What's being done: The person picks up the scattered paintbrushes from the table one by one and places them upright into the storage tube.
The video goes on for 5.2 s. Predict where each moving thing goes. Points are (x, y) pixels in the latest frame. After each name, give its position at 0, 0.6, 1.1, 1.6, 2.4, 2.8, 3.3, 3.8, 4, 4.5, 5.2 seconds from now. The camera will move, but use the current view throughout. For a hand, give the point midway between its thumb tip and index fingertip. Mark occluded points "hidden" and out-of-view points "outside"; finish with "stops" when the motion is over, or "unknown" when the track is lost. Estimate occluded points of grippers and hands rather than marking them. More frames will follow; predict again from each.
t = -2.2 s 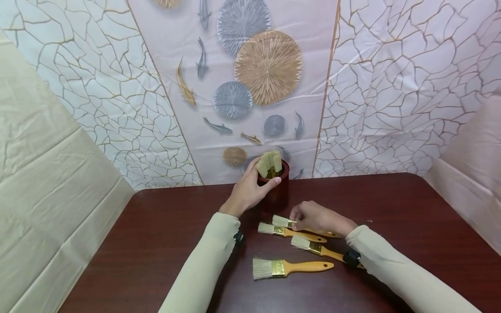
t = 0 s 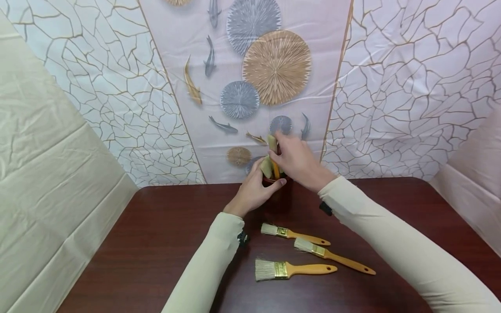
narrow yellow-handled paintbrush: (275, 164) (280, 174) hidden hidden hidden hidden hidden hidden hidden hidden hidden
narrow yellow-handled paintbrush: (294, 235) (294, 235) (294, 235) (294, 235) (295, 235) (296, 234) (304, 226) (314, 207) (318, 190) (304, 142) (284, 167)
right hand: (276, 149) (279, 153) (298, 171) (301, 203) (289, 228) (288, 233) (293, 223) (308, 198) (313, 178) (305, 124) (284, 151)

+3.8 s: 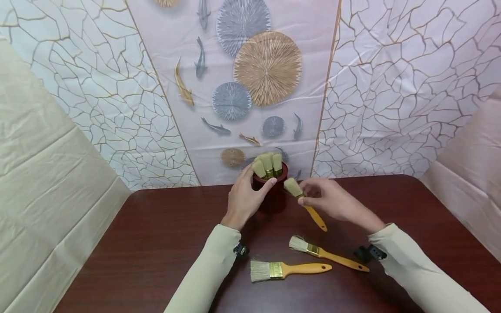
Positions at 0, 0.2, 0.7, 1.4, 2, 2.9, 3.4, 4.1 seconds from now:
narrow yellow-handled paintbrush: (307, 206) (311, 190) (296, 142) (276, 168) (273, 170) hidden hidden hidden
right hand: (302, 198) (306, 178) (296, 125) (277, 151) (270, 170) (312, 180) (320, 221) (315, 246)

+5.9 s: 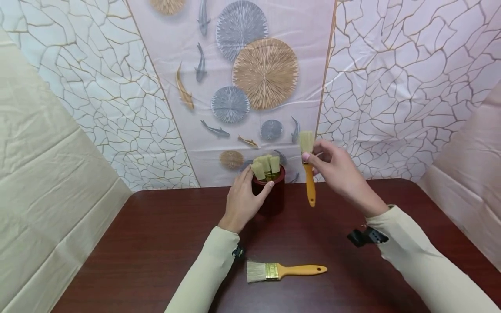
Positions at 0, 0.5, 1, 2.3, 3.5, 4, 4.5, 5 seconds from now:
long yellow-handled paintbrush: (309, 170) (282, 143) (273, 169) hidden hidden hidden hidden hidden
wide yellow-handled paintbrush: (287, 270) (287, 270) (287, 270) (287, 270) (286, 268) (288, 273) (295, 274) (298, 257)
right hand: (307, 154) (287, 127) (276, 152) (294, 173) (289, 267) (286, 272) (294, 277) (298, 256)

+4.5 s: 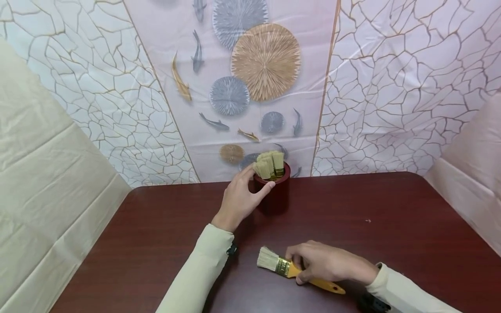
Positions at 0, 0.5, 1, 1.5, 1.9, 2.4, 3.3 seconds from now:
wide yellow-handled paintbrush: (297, 272) (301, 255) (301, 197) (285, 142) (281, 156) (276, 175) (277, 176)
right hand: (296, 275) (300, 254) (300, 188) (288, 128) (284, 138) (282, 162) (289, 165)

